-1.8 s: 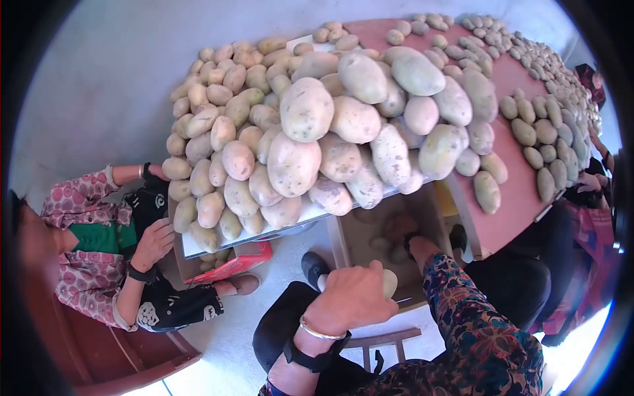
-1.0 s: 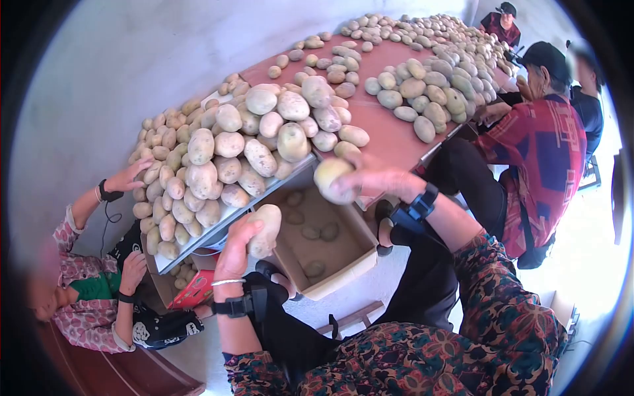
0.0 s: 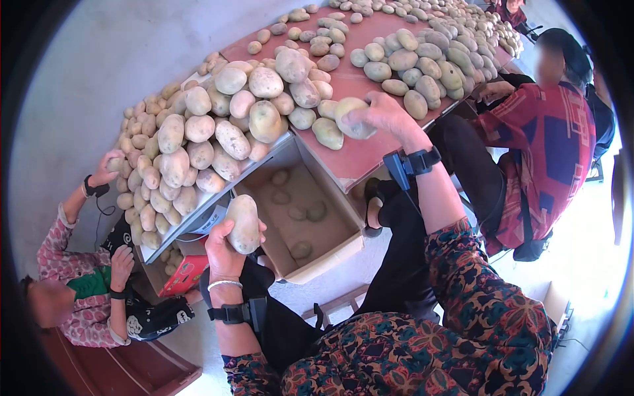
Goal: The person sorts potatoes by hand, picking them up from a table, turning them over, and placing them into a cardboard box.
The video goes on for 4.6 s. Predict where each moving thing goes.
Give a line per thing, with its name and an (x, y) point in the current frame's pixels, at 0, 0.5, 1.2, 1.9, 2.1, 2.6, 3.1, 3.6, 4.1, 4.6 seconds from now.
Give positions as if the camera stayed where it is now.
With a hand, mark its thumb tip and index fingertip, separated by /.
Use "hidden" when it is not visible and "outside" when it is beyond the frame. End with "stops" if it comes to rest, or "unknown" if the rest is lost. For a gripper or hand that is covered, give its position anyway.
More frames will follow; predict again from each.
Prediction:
long pale potato: (243, 224) (272, 212) (325, 111) (320, 113) stops
large plump yellowish potato: (354, 117) (359, 134) (358, 136) (362, 131) stops
smooth oval potato: (301, 249) (301, 249) (301, 249) (301, 249) (301, 249) (312, 234) (323, 219) (325, 219) (328, 220) (268, 201)
blemished greenish oval potato: (316, 211) (316, 211) (316, 211) (316, 211) (316, 211) (316, 211) (316, 211) (316, 201) (314, 213) (284, 229)
left hand: (225, 220)/(250, 206) (261, 213)/(275, 195) (330, 129)/(315, 102) (269, 217)/(267, 207) (272, 224)/(275, 218) (303, 251)/(302, 246) (321, 230)/(318, 225) (322, 224)/(319, 220) (328, 232)/(320, 226) (290, 245)/(288, 220)
right hand: (349, 118)/(363, 108) (352, 136)/(364, 127) (349, 134)/(361, 127) (345, 112)/(363, 102) (355, 88)/(362, 80) (365, 87)/(361, 77) (394, 92)/(378, 80) (389, 102)/(377, 92) (350, 107)/(347, 101) (293, 166)/(291, 170)

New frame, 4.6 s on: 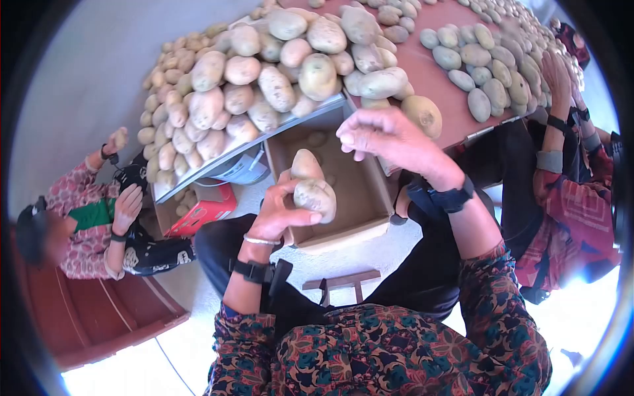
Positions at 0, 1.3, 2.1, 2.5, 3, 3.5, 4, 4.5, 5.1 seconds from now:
smooth oval potato: (306, 166) (406, 148) (405, 139) stops
blemished greenish oval potato: (315, 200) (304, 203) (303, 203) (307, 206) (306, 177) (349, 57) (362, 52) (361, 58) (355, 58)
left hand: (318, 219)/(321, 191) (299, 206)/(306, 189) (298, 202)/(309, 190) (305, 211)/(312, 192) (314, 194)/(306, 164) (352, 74)/(340, 46) (351, 63)/(360, 42) (343, 66)/(354, 46) (318, 115)/(315, 86)
right hand: (346, 134)/(341, 137) (395, 162)/(424, 136) (401, 161)/(427, 138) (403, 160)/(425, 139) (430, 153)/(451, 134) (429, 155)/(446, 134) (416, 156)/(428, 135) (416, 152)/(427, 132) (410, 152)/(417, 140)

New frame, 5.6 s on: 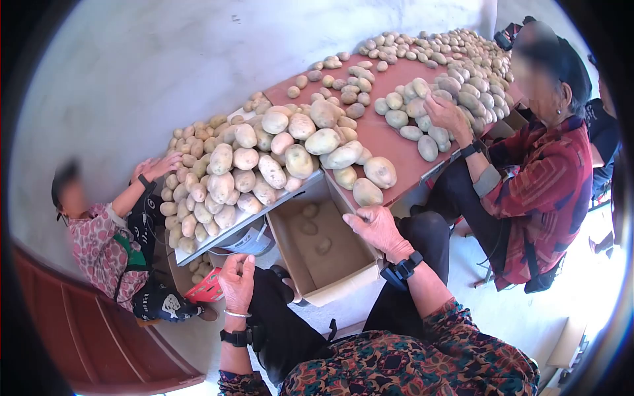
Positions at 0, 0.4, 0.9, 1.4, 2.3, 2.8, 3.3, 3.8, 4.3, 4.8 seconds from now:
large plump yellowish potato: (380, 172) (380, 172) (380, 172) (380, 172) (380, 172) (380, 172) (378, 171) (381, 173) (357, 194) (343, 241)
smooth oval potato: (368, 193) (368, 193) (368, 193) (368, 193) (369, 195) (348, 232) (323, 217) stops
left hand: (252, 257)/(248, 259) (248, 258)/(244, 260) (252, 256)/(248, 258) (251, 257)/(245, 257) (239, 260)/(237, 261) (238, 259)/(235, 259) stops
right hand: (348, 217)/(362, 229) (342, 226)/(353, 227) (353, 232)/(361, 228) (376, 194)/(380, 195) (359, 203)/(378, 190) (342, 238)/(344, 225) (379, 174)/(387, 158) (375, 185)/(386, 160) (364, 188)/(348, 184) (339, 251)/(337, 233)

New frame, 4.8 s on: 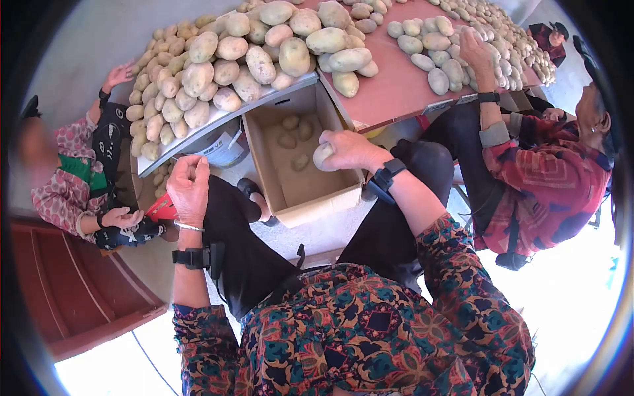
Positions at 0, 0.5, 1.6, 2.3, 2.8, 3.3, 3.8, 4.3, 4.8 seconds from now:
long pale potato: (350, 59) (350, 59) (342, 61) (355, 66) (357, 68) (369, 64) (369, 64) (378, 58) (387, 49)
large plump yellowish potato: (327, 156) (309, 161) stops
blemished greenish oval potato: (326, 41) (326, 41) (326, 41) (326, 41) (336, 51) (304, 119) (304, 163) (288, 188) (288, 188)
left hand: (201, 159)/(200, 161) (204, 157)/(203, 158) (207, 159)/(205, 160) (236, 156)/(230, 151) (322, 61)/(339, 38) (316, 124)/(297, 106) (313, 168)/(306, 156) (315, 196)/(312, 188) (352, 222)/(350, 203)
right hand: (325, 164)/(324, 144) (324, 149)/(319, 145) (357, 70)/(350, 48) (368, 76)/(364, 56) (370, 77)/(367, 59) (377, 79)/(384, 63) (369, 71)/(383, 67) (374, 59)/(381, 62) (402, 44)/(385, 43)

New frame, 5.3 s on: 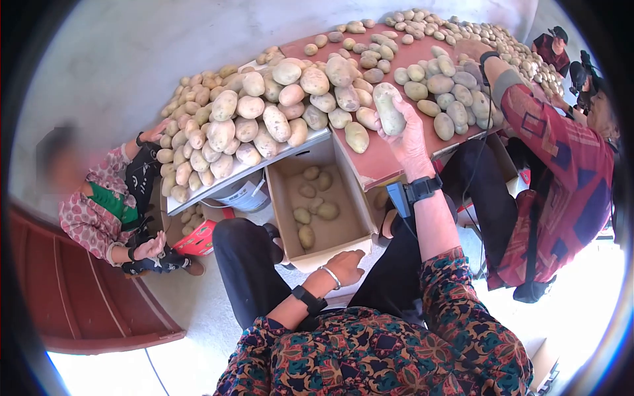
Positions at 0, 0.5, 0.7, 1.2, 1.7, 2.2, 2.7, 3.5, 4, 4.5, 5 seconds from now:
long pale potato: (389, 109) (368, 114) (363, 116) (382, 153) (382, 144) (376, 133) (375, 133) (375, 134) (376, 135) (374, 135) (390, 128)
left hand: (361, 272)/(361, 254) (273, 233)/(268, 218) (267, 235)/(261, 219) (295, 119)/(290, 110) (171, 6)/outside (270, 219)/(266, 209) (266, 222)/(263, 211) (275, 214)/(269, 199) (288, 207)/(286, 189) (288, 211)/(283, 196) (294, 204)/(291, 200)
right hand: (399, 99)/(384, 99) (375, 99)/(361, 103) (373, 100)/(359, 103) (371, 137)/(373, 144) (387, 125)/(375, 135) (381, 116)/(371, 129) (381, 117)/(370, 127) (377, 118)/(368, 132) (379, 118)/(369, 130) (374, 119)/(367, 128) (391, 115)/(382, 119)

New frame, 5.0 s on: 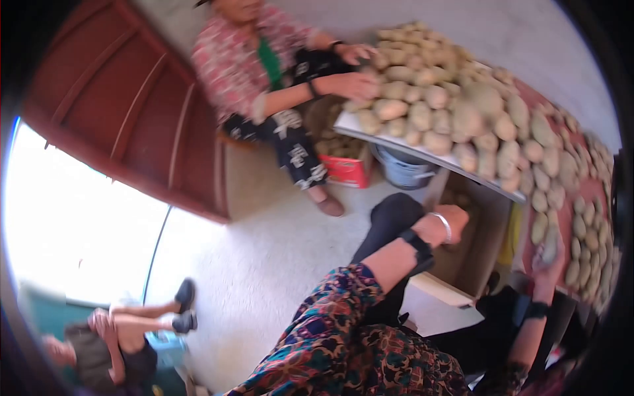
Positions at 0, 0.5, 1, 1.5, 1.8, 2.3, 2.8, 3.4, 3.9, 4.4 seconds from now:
left hand: (454, 236)/(453, 228) (462, 232)/(466, 216) (449, 206)/(440, 191) (452, 198)/(444, 191) (446, 197)/(438, 188) (447, 201)/(440, 186) stops

